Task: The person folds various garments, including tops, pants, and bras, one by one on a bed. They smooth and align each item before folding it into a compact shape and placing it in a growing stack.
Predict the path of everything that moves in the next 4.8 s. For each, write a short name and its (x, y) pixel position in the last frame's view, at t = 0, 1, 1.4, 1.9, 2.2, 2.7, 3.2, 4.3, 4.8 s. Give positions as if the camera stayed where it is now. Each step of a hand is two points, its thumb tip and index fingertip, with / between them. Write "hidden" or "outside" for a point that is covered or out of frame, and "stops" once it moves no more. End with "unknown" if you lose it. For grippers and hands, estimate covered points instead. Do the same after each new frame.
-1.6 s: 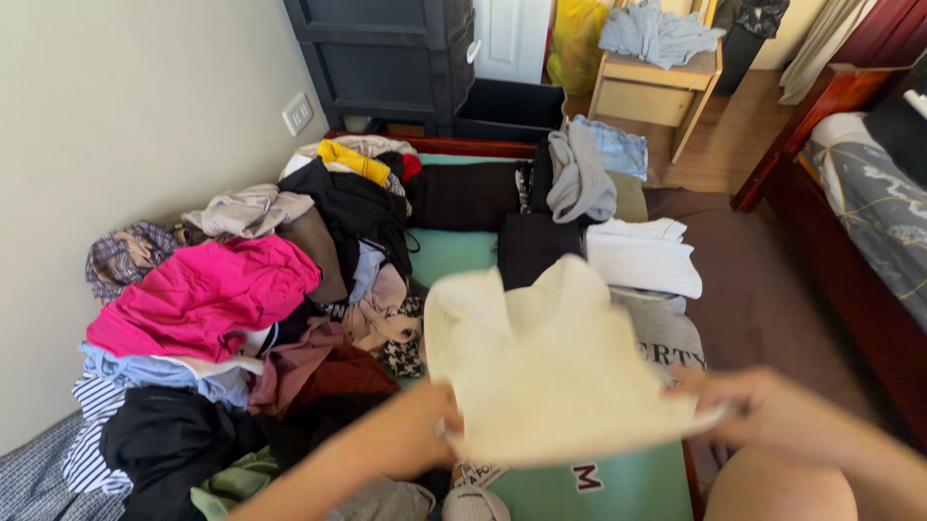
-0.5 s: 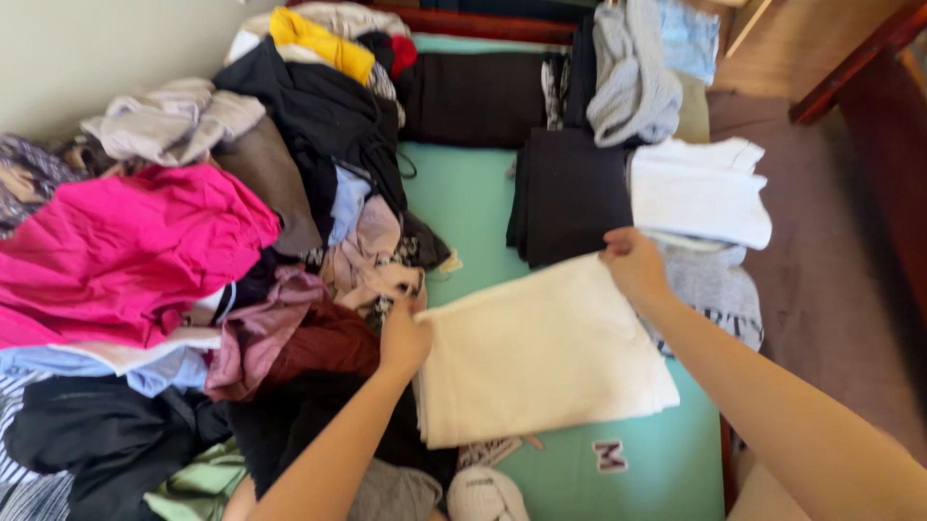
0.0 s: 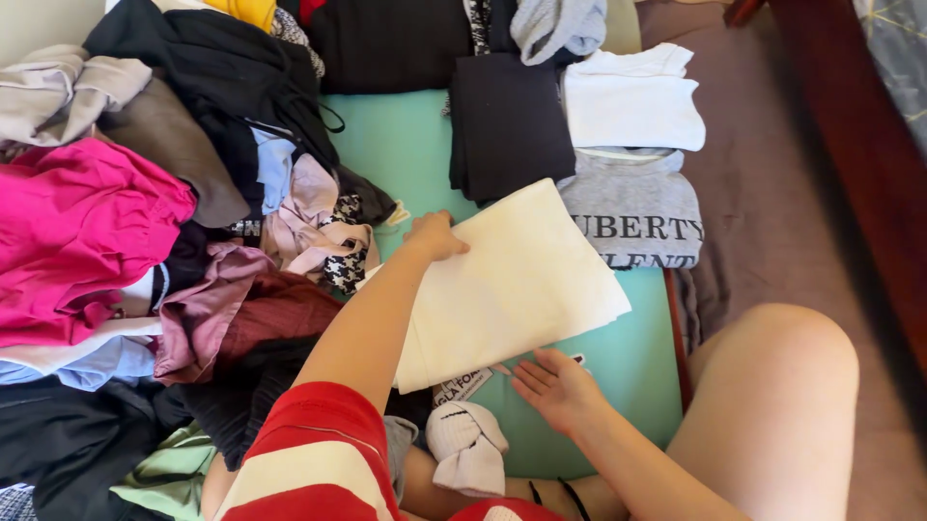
cream knit garment: (500, 287) (563, 283) (582, 410) (535, 338) (485, 260) (471, 246) (484, 244) (473, 251) (473, 251)
white short-sleeved top: (632, 101) (632, 101) (632, 101) (632, 101) (632, 101) (632, 101) (632, 101) (629, 84) (612, 154)
left hand: (465, 250)/(446, 222) (448, 220)/(449, 206) (448, 254)/(468, 237) (412, 217)/(437, 214) (410, 237)/(395, 220) (429, 263)/(407, 251) (458, 272)/(443, 231) (586, 104)/(580, 124) (644, 91)/(647, 44)
right hand: (541, 352)/(535, 355) (684, 216)/(719, 179) (644, 334)/(628, 240) (617, 263)/(617, 210) (534, 214)/(545, 188) (519, 251)/(523, 213) (534, 242)/(524, 214) (648, 104)/(642, 79) (690, 179)/(632, 166)

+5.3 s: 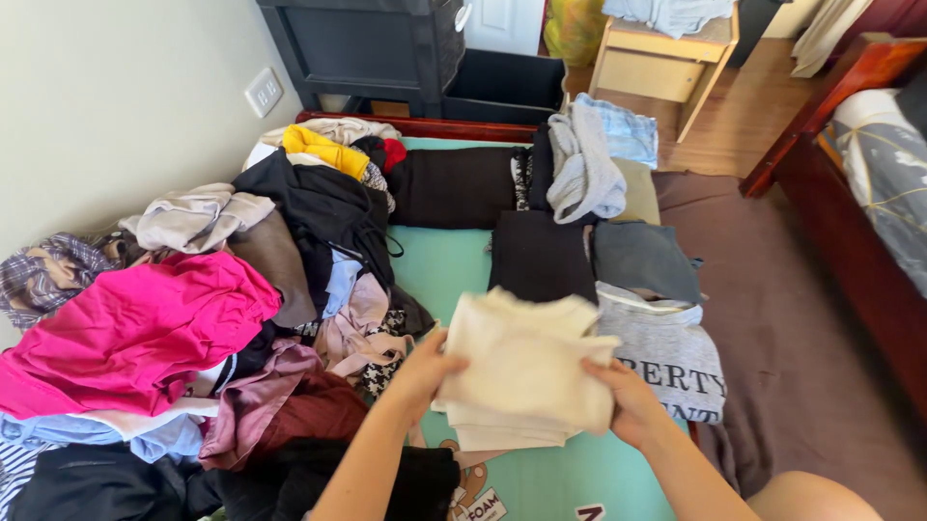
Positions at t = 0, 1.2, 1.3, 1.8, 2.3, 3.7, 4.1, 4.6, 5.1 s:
white short-sleeved top: (524, 359) (448, 324) (444, 296) (467, 250) (455, 235) (429, 244) stops
brown shorts: (275, 263) (275, 263) (275, 263) (275, 263) (275, 263) (276, 239) (523, 452) (518, 445) (510, 435)
left hand: (464, 365)/(464, 337) (385, 302)/(409, 311) (385, 271)/(405, 282) (426, 241)/(407, 231) (415, 250)/(388, 235) (192, 186)/(193, 159) (479, 337)/(487, 316) (463, 359)/(448, 345) (464, 407)/(451, 408)
right hand: (589, 363)/(580, 356) (505, 315)/(484, 316) (492, 287)/(475, 292) (488, 239)/(500, 229) (453, 255)/(447, 231) (356, 120)/(356, 116) (606, 311)/(601, 302) (640, 354)/(632, 352) (579, 414)/(601, 400)

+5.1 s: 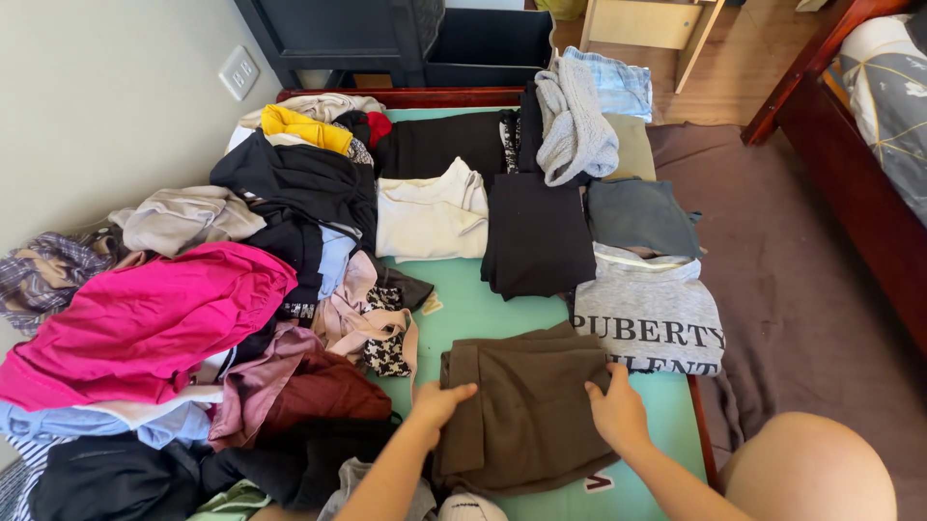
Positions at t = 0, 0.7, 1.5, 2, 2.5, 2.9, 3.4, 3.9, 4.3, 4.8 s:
brown shorts: (521, 408) (505, 364) (491, 349) (498, 381) (500, 367) (526, 396) (531, 410) (527, 411) (528, 425) (532, 420)
left hand: (474, 384)/(461, 386) (446, 348)/(437, 325) (476, 377)/(467, 394) (442, 379)/(461, 374) (445, 334)/(448, 326) (480, 431)/(481, 406) (474, 429)/(480, 424) (518, 403)/(497, 364) (509, 426)/(489, 384) (480, 435)/(442, 419)
right hand: (589, 384)/(611, 367) (511, 360)/(512, 326) (512, 309)/(527, 286) (539, 323)/(528, 331) (556, 325)/(543, 330) (598, 409)/(589, 391) (592, 401)/(605, 419) (529, 408)/(524, 370) (547, 423)/(548, 382) (582, 414)/(587, 411)

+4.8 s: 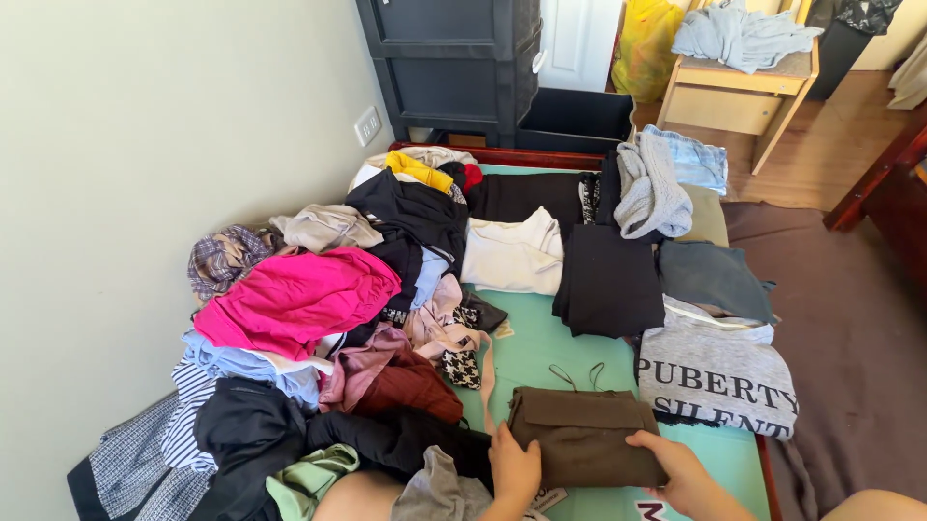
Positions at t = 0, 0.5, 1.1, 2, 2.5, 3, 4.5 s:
brown shorts: (584, 437) (590, 388) (499, 271) (483, 278) (497, 302) (500, 314) (500, 314)
hot pink halter top: (297, 300) (297, 300) (297, 300) (297, 300) (297, 300) (293, 310) (908, 171)
pale pink strappy garment: (439, 318) (431, 299) (426, 322) (420, 344) (420, 344) (420, 344) hidden
left hand: (536, 439)/(500, 421) (507, 337)/(508, 319) (416, 318)/(417, 305) (492, 297)/(485, 272) (501, 324)/(495, 294) (393, 291)/(388, 274) (657, 56)/(651, 44)
right hand: (633, 437)/(637, 440) (634, 388)/(630, 390) (534, 275)/(529, 274) (512, 294)/(522, 264) (517, 328)/(514, 299) (549, 354)/(549, 333) outside

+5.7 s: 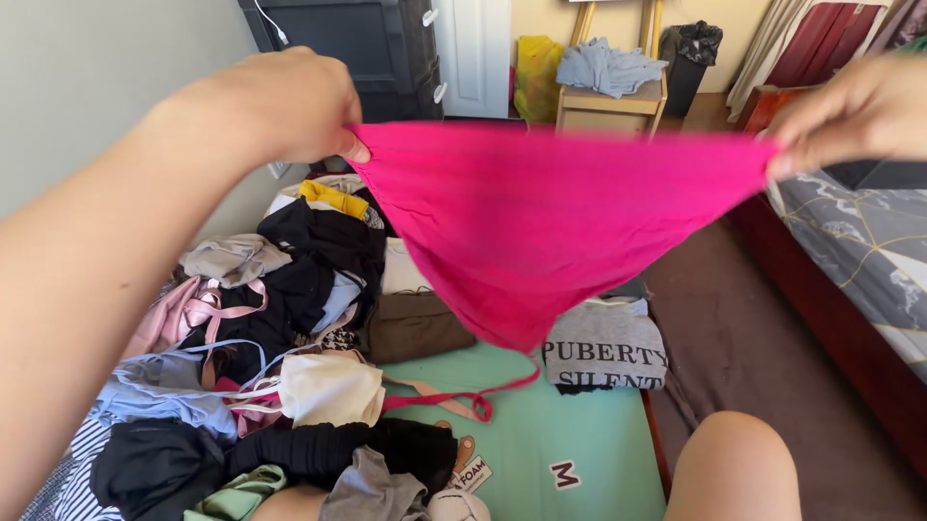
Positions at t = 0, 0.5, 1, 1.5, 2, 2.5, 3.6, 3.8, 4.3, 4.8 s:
hot pink halter top: (543, 217) (547, 272) (560, 263) (520, 206) (513, 437) (509, 394) (497, 392) (497, 399) (493, 376) (500, 396)
left hand: (359, 163)/(349, 139) (398, 222)/(389, 217) (408, 236)/(403, 227) (394, 161)/(393, 154) outside/(430, 520) (438, 387)/(447, 386) (439, 445)/(449, 416) (443, 422)/(450, 418) stops
right hand: (794, 173)/(774, 168) (763, 213)/(749, 211) (774, 240)/(758, 233) (697, 151)/(690, 147) (653, 494)/(646, 492) (598, 375)/(588, 368) (549, 385)/(528, 371) (521, 391)/(505, 386) (496, 295)/(488, 291) (567, 378)/(579, 377)

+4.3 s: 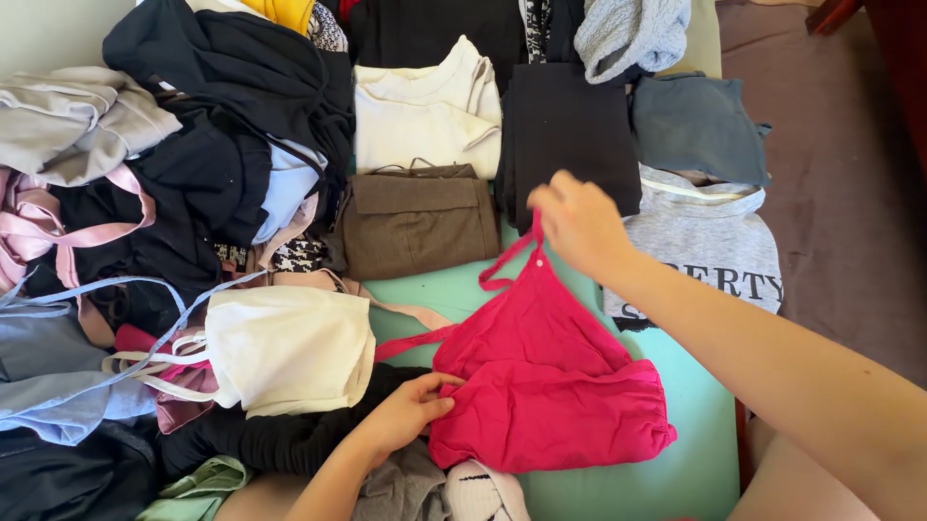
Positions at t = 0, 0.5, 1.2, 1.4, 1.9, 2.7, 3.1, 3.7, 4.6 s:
hot pink halter top: (547, 379) (544, 383) (545, 345) (546, 345) (557, 378) (557, 408) (561, 398) (566, 408) outside
left hand: (452, 403)/(466, 385) (447, 399)/(459, 391) (449, 329)/(439, 315) (455, 378)/(427, 353) (453, 438)/(442, 432) (454, 466)/(433, 449) (460, 434)/(428, 431) (443, 459)/(450, 453) (347, 9)/(410, 8)
right hand: (548, 215)/(537, 209) (635, 338)/(648, 333) (643, 312)/(639, 305) (659, 351)/(662, 342) (668, 447)/(671, 394) (680, 454)/(675, 439) (693, 432)/(698, 420) (691, 455)/(695, 443) outside

